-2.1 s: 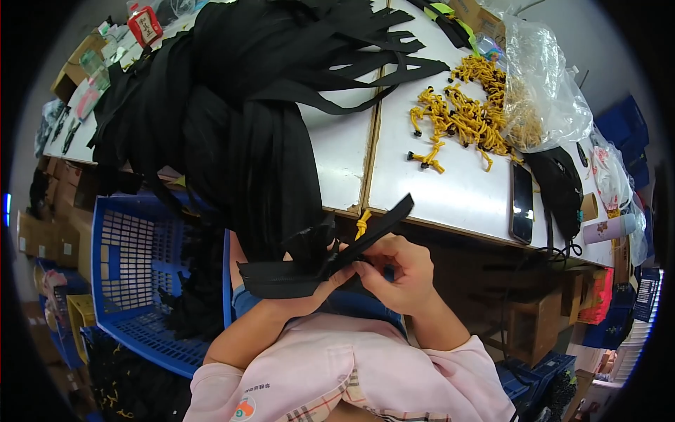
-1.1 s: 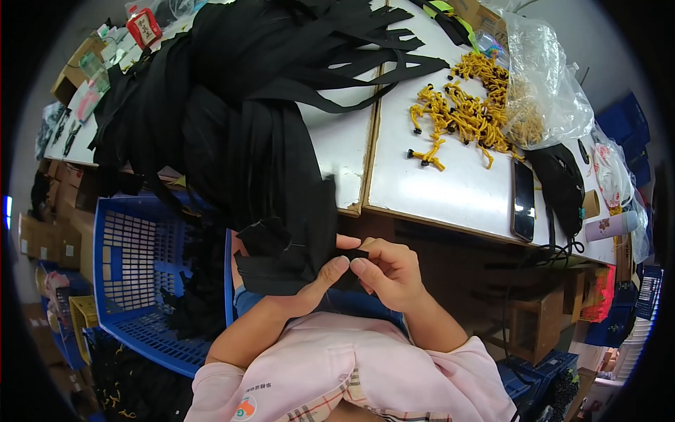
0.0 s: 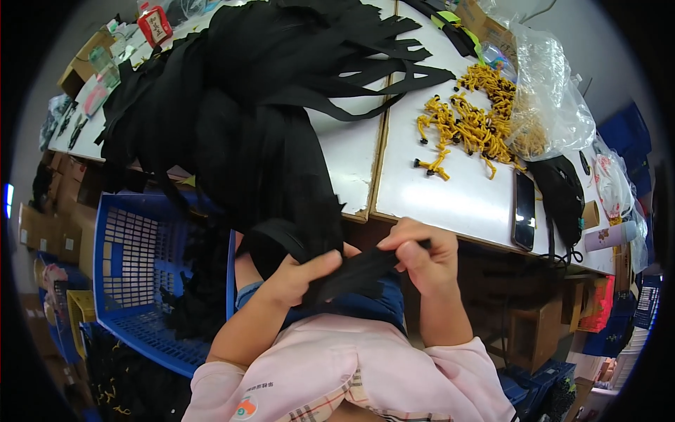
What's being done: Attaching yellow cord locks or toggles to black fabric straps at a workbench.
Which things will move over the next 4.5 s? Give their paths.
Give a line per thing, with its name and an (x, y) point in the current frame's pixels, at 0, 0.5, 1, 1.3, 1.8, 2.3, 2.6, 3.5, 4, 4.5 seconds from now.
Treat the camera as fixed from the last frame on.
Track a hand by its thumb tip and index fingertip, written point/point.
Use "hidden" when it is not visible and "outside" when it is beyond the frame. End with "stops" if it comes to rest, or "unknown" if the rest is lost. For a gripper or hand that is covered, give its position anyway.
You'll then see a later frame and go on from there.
yellow cord zipper pull: (438, 164) (438, 164) (438, 164) (430, 159) (364, 220) (367, 231) (358, 229) (358, 234) (349, 259) (340, 284)
left hand: (338, 258)/(355, 252) (361, 259)/(357, 247) (360, 263)/(361, 257) (348, 244)/(344, 244) (360, 254)/(354, 244) (354, 257)/(349, 238) (347, 254)/(352, 240) (361, 261)/(357, 251) (316, 224)/(338, 232) (346, 253)/(352, 231)
right hand: (395, 249)/(387, 243) (363, 252)/(362, 256) (364, 256)/(362, 262) (422, 176)/(425, 168) (370, 251)/(376, 239) (363, 259)/(366, 249) (371, 257)/(370, 257) (366, 259)/(363, 263) (347, 296)/(347, 273) (363, 262)/(369, 252)

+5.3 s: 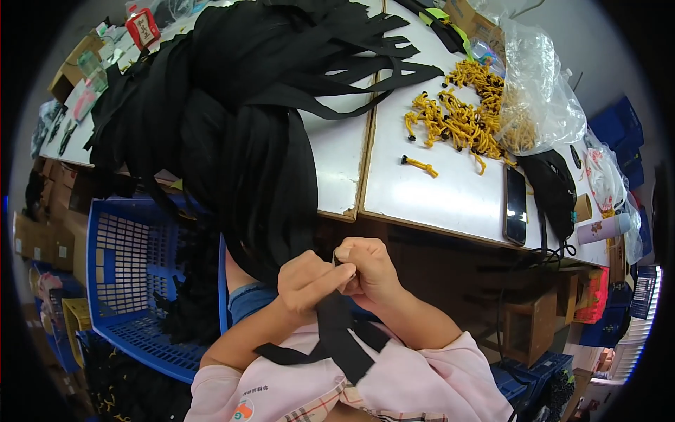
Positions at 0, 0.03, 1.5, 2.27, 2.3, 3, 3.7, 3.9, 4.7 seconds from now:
yellow cord zipper pull: (420, 166) (420, 166) (341, 226) (346, 228) (343, 227) (355, 236) (353, 251) (355, 246) (352, 243)
left hand: (343, 280)/(349, 267) (343, 271)/(345, 261) (340, 247)/(335, 226) (338, 251)/(342, 238) (338, 251)/(342, 238) (343, 266)/(338, 256) (341, 281)/(340, 268) (353, 273)/(346, 268) (333, 255)/(342, 242)
right hand: (342, 250)/(344, 267) (344, 245)/(345, 260) (345, 253)/(350, 244) (345, 254)/(345, 251) (345, 254)/(345, 250) (347, 267)/(352, 258) (351, 274)/(353, 264) (351, 273)/(357, 261) (345, 271)/(349, 265)

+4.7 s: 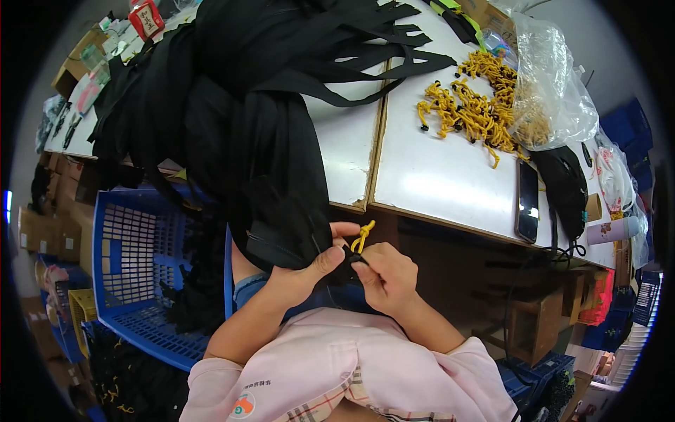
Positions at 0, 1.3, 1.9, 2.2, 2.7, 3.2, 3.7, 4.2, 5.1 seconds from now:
bunch of black zipper straps: (283, 192) (286, 185) (290, 186) (285, 190) (287, 186) (287, 188) (287, 172) (292, 184) (286, 190)
handful of yellow cord pulls: (445, 109) (448, 108) (439, 148) stops
yellow cord zipper pull: hidden hidden (419, 154) (419, 154) (421, 156) (362, 208) (396, 142) (384, 192) (365, 221)
yellow cord zipper pull: hidden hidden (396, 157) (396, 157) (396, 157) (356, 218) (401, 148) (402, 158) (402, 158)
left hand: (341, 248)/(352, 234) (349, 246)/(342, 234) (354, 243)/(354, 233) (357, 256)/(356, 240) (356, 242)/(353, 231) (357, 245)/(350, 231) (394, 171)/(388, 164) (377, 221)/(374, 198) (367, 249)/(366, 232)
right hand: (354, 264)/(359, 257) (407, 142)/(421, 112) (394, 223)/(406, 206) (363, 257)/(364, 259) (417, 187)/(413, 171) (371, 239)/(371, 227) (404, 173)/(407, 161) (383, 223)/(390, 214) (377, 243)/(373, 246)

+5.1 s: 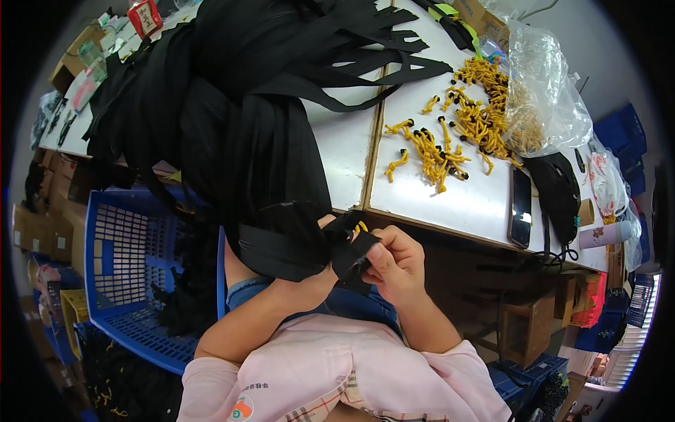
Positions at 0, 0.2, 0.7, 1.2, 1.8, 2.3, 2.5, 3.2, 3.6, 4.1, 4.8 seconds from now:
bunch of black zipper straps: (281, 195) (284, 195) (278, 193) (270, 192) (279, 187) (293, 186) (294, 186) (298, 187) (293, 186) (288, 193) (280, 196)
yellow cord zipper pull: (361, 228) (370, 239) hidden hidden hidden hidden hidden hidden hidden hidden hidden
yellow cord zipper pull: hidden hidden hidden hidden (459, 171) (459, 171) (459, 171) (459, 171) (455, 171) (358, 228) (350, 232)
left hand: (361, 255)/(360, 238) (354, 249)/(355, 244) (350, 256)/(351, 251) (331, 245)/(338, 255) (314, 246)/(329, 253) (356, 265)/(354, 249) (352, 263)/(354, 249) (364, 277)/(365, 270) (357, 253)/(353, 248) (360, 253)/(353, 244) (348, 258)/(347, 238)
right hand: (372, 248)/(368, 252) (361, 264)/(371, 253) (352, 274)/(381, 212) (396, 247)/(399, 231) (400, 250)/(400, 246) (361, 257)/(359, 261) (363, 259)/(362, 265) (370, 258)/(366, 265) (464, 186)/(463, 173) (372, 249)/(382, 238) (359, 261)/(360, 256)

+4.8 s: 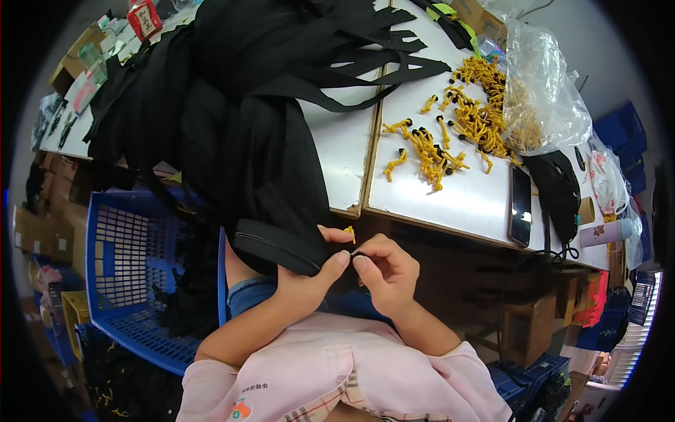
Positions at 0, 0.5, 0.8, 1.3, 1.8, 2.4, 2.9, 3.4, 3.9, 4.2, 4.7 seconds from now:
yellow cord zipper pull: (349, 231) hidden hidden hidden (303, 263) hidden hidden hidden hidden hidden hidden
yellow cord zipper pull: hidden hidden hidden hidden hidden hidden (446, 174) (444, 176) (440, 184) (437, 210) (336, 232)
left hand: (348, 256)/(347, 237) (350, 257)/(355, 243) (349, 261)/(354, 246) (331, 244)/(330, 244) (353, 306)/(357, 300) (350, 258)/(350, 253) (330, 277)/(358, 259) (351, 245)/(351, 240) (348, 252)/(345, 243) (356, 252)/(353, 244) (349, 253)/(348, 245)
right hand: (358, 260)/(360, 255) (355, 257)/(359, 261) (359, 263)/(357, 266) (331, 297)/(330, 286) (378, 266)/(357, 225) (358, 249)/(356, 242) (359, 260)/(355, 262) (451, 187)/(453, 181) (445, 167)/(446, 165) (452, 193)/(445, 183) (362, 256)/(364, 246)

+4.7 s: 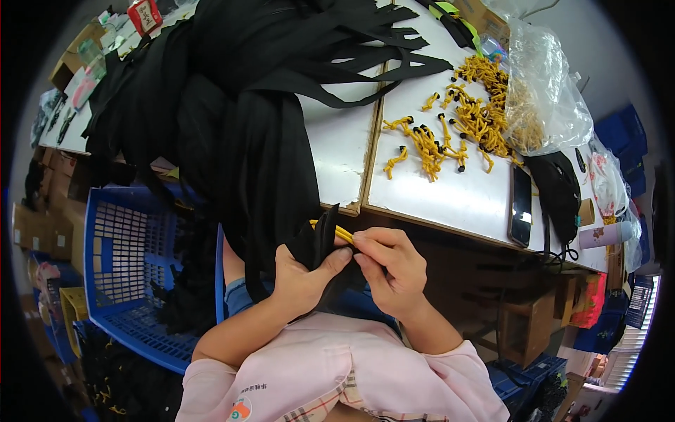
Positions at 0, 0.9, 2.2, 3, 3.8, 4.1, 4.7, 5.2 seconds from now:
yellow cord zipper pull: (335, 230) (348, 230) (356, 244) (349, 247) hidden hidden hidden hidden
yellow cord zipper pull: (445, 128) (445, 128) (445, 128) (445, 128) (445, 128) (445, 128) (447, 129) (369, 212)
left hand: (348, 251)/(347, 243) (345, 252)/(345, 233) (352, 269)/(351, 250) (350, 272)/(349, 261) (348, 273)/(341, 268) (352, 260)/(351, 252) (352, 246)/(351, 247) (355, 245)/(352, 237)
right hand: (361, 254)/(364, 244) (353, 260)/(358, 253) (352, 269)/(355, 270) (360, 267)/(366, 257) (340, 283)/(343, 263) (368, 258)/(363, 259) (448, 148)/(446, 143) (374, 245)/(369, 233)

